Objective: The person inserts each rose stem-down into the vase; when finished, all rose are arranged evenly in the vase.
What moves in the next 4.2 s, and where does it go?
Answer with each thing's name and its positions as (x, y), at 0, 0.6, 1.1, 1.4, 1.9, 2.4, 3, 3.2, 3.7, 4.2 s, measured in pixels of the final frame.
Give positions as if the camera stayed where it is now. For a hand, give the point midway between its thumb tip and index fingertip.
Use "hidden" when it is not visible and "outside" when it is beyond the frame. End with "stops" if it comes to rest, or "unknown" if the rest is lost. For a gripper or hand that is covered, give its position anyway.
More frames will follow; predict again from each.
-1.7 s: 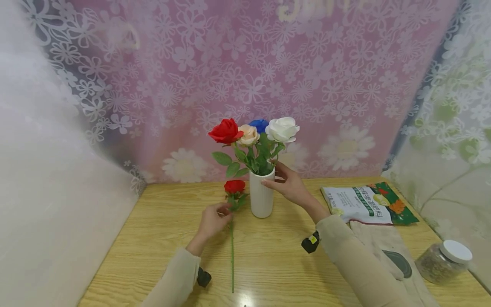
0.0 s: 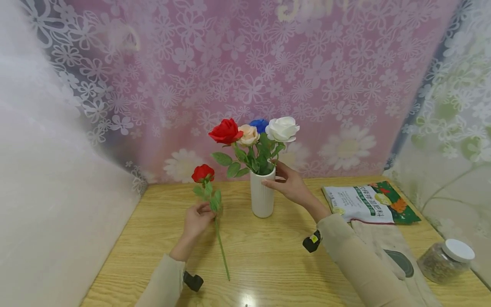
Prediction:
red rose with long leafy stem: (214, 210) (197, 179) (175, 163) (172, 158) (172, 149) (194, 143) (222, 145) (231, 146) (251, 149) (258, 159)
left hand: (219, 207) (208, 184) (195, 167) (192, 161) (193, 151) (213, 149) (240, 152) (250, 152) (267, 158) (271, 168)

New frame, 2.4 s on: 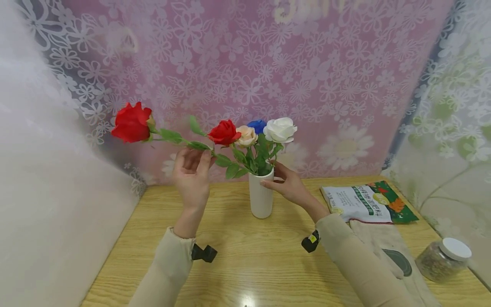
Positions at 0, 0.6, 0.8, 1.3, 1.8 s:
red rose with long leafy stem: (192, 144) (220, 146) (229, 147) (249, 150) (256, 159)
left hand: (211, 150) (238, 153) (248, 153) (265, 158) (269, 169)

